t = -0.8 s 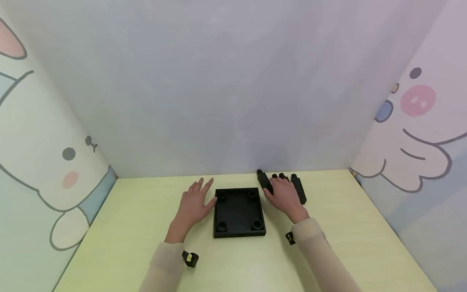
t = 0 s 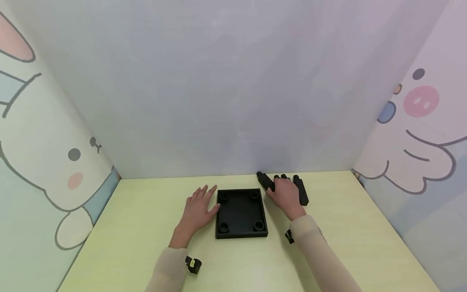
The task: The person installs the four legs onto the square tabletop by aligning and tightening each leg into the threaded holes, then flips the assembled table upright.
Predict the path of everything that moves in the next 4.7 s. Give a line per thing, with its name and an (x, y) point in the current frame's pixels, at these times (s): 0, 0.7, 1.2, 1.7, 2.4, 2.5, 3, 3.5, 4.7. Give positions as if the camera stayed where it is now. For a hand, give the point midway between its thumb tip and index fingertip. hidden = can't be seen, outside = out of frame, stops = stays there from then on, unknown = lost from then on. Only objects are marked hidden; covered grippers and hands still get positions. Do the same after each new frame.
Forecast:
black table leg: (266, 182) (264, 175) (247, 174) (241, 181) (232, 184) (231, 184) (226, 184) stops
left hand: (217, 198) (218, 201) (221, 195) (223, 192) (220, 195) (220, 195) (220, 195) (221, 194) (222, 181)
right hand: (273, 192) (266, 169) (248, 168) (240, 175) (230, 179) (228, 179) (222, 179) (224, 180) (249, 183)

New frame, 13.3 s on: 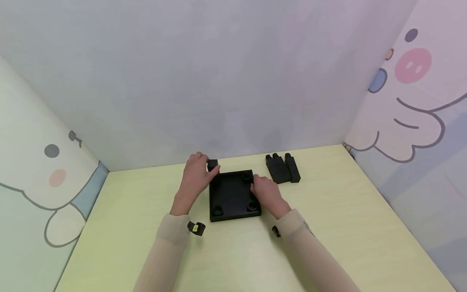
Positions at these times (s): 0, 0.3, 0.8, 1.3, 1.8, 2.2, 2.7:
left hand: (213, 167) (213, 168) (210, 175) (209, 189) (208, 197) stops
right hand: (255, 187) (255, 188) (255, 188) (261, 176) (278, 175) (283, 176) (283, 176)

